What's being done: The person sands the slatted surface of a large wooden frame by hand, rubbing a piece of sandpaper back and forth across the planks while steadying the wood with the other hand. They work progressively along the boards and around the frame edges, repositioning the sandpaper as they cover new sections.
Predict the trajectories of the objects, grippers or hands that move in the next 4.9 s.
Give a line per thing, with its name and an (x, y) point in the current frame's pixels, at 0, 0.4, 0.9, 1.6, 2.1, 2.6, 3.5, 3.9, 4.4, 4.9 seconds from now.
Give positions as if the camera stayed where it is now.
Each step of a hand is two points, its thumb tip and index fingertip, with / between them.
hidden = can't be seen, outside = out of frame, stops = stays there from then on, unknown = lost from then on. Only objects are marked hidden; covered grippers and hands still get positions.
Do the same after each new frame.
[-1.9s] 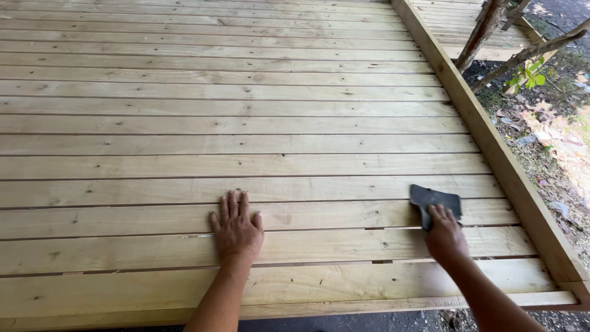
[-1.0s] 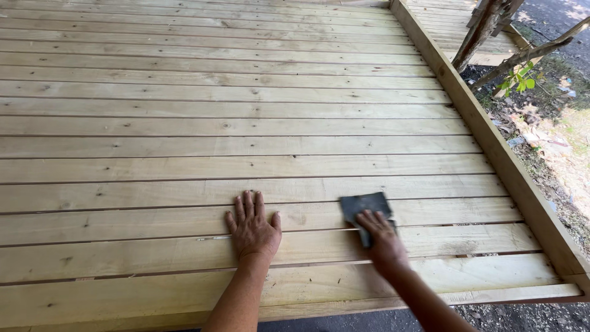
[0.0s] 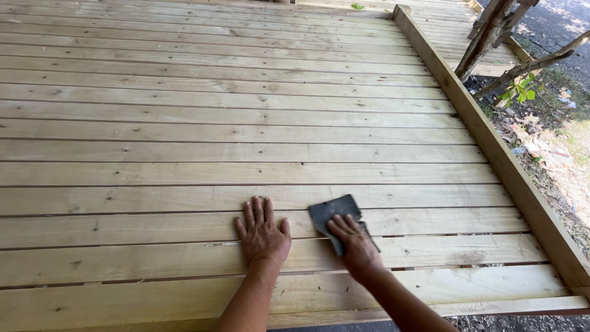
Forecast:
dark gray sandpaper sheet: (338, 220) (403, 227) (395, 219) (375, 220) (332, 225) (312, 228) (362, 211) (329, 225) (340, 233) (400, 228)
left hand: (284, 219)/(264, 197) (285, 220)/(263, 198) (284, 220)/(264, 198) (285, 218)/(264, 197) (285, 216)/(266, 198) (277, 213)/(269, 203) (278, 222)/(269, 202) (279, 220)/(270, 201) (274, 220)/(267, 200) (313, 216)/(296, 196)
right hand: (352, 246)/(335, 220) (392, 244)/(393, 221) (394, 245)/(385, 217) (377, 236)/(363, 212) (337, 244)/(322, 219) (320, 247)/(300, 220) (367, 234)/(353, 208) (337, 249)/(325, 225) (344, 256)/(333, 232) (408, 254)/(393, 225)

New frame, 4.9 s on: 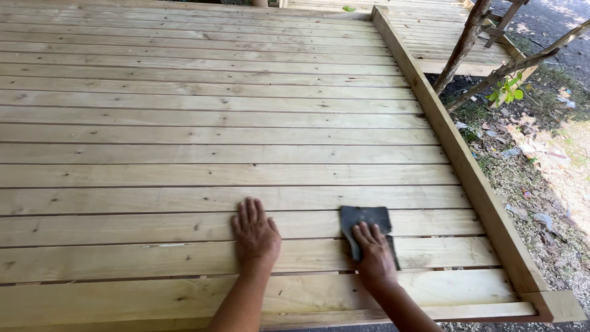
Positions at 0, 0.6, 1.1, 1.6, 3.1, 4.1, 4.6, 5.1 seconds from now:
dark gray sandpaper sheet: (367, 230) (362, 219) (361, 222) (373, 220) (439, 227) (419, 229) (407, 228) (396, 225)
left hand: (271, 216)/(256, 197) (306, 209)/(289, 189) stops
right hand: (374, 256)/(359, 227) (363, 248)/(358, 221) (360, 243)/(352, 223) (377, 244)/(370, 219) (436, 246)/(430, 221) (418, 254)/(408, 225) (403, 250)/(394, 222) (396, 249)/(385, 221)

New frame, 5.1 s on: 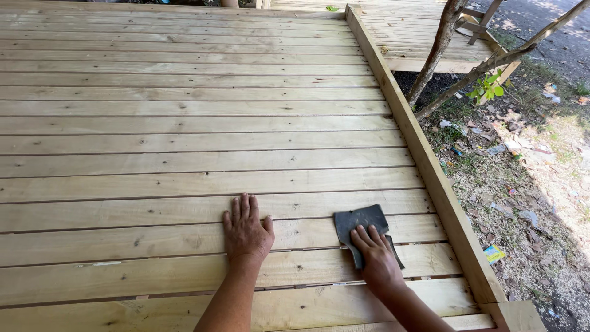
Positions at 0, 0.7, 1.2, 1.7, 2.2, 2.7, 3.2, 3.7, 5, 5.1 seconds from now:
dark gray sandpaper sheet: (363, 231) (411, 217) (390, 213) (400, 222) (397, 223) (390, 221) (386, 227) (377, 226) (396, 215) (350, 221)
right hand: (363, 255)/(352, 227) (394, 242)/(399, 214) (384, 242)/(383, 211) (385, 245)/(389, 220) (383, 245)/(388, 219) (378, 246)/(380, 217) (381, 256)/(379, 226) (370, 250)/(369, 224) (388, 238)/(384, 212) (344, 249)/(342, 221)

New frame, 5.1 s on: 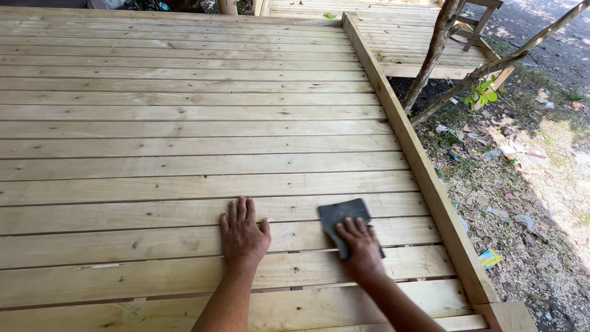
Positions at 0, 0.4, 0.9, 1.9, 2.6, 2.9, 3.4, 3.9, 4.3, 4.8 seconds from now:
dark gray sandpaper sheet: (347, 223) (396, 222) (398, 221) (284, 204) (261, 226) (259, 211) (302, 215) (310, 210) (275, 208) (255, 198)
left hand: (265, 219)/(247, 198) (265, 219)/(248, 197) (259, 222)/(254, 203) (214, 213)/(212, 192) (219, 203)/(217, 183) (219, 202)/(217, 183) (219, 204)/(217, 185) stops
right hand: (341, 252)/(339, 223) (376, 246)/(383, 218) (381, 239)/(381, 214) (279, 227)/(266, 203) (260, 254)/(242, 225) (259, 240)/(241, 215) (303, 239)/(285, 212) (305, 236)/(291, 207) (274, 234)/(257, 210) (257, 221)/(238, 202)

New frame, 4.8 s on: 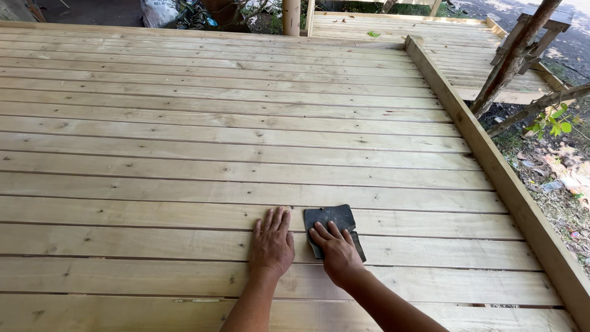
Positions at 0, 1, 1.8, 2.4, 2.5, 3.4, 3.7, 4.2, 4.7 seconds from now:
dark gray sandpaper sheet: (331, 229) (307, 218) (366, 224) (309, 221) (271, 219) (282, 214) (280, 226) (278, 222) (272, 215)
left hand: (291, 233)/(286, 211) (258, 226)/(254, 206) (216, 213)/(215, 195) (221, 214)/(219, 194) stops
right hand: (334, 254)/(313, 231) (304, 238)/(290, 214) (351, 237)/(349, 212) (300, 238)/(291, 212) (272, 239)/(258, 218) (276, 235)/(265, 211) (274, 244)/(261, 220) (274, 243)/(261, 220) (267, 234)/(256, 208)

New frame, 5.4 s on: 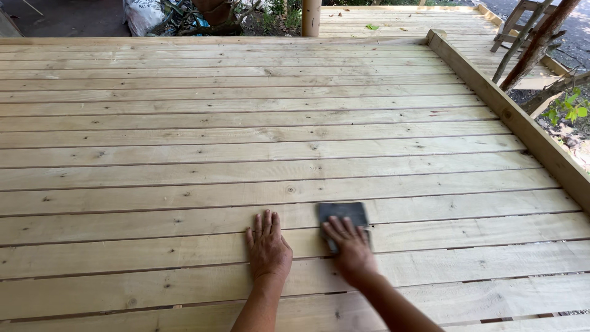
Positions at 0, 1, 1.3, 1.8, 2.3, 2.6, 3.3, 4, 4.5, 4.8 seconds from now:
dark gray sandpaper sheet: (343, 225) (343, 199) (433, 187) (429, 235) (425, 295) (512, 307) (458, 311) (429, 306) (418, 327) outside
left hand: (280, 234)/(273, 212) (310, 225)/(286, 197) (308, 225)/(284, 198) (299, 221)/(279, 199) (346, 251)/(330, 222) (354, 268)/(338, 237) (442, 289)/(430, 279) outside/(442, 301) outside outside
right hand: (337, 248)/(326, 224) (335, 215)/(326, 197) (407, 192)/(408, 176) (415, 259)/(411, 232) (414, 325)/(405, 292) (477, 309)/(484, 280) (491, 301)/(468, 289) outside outside outside

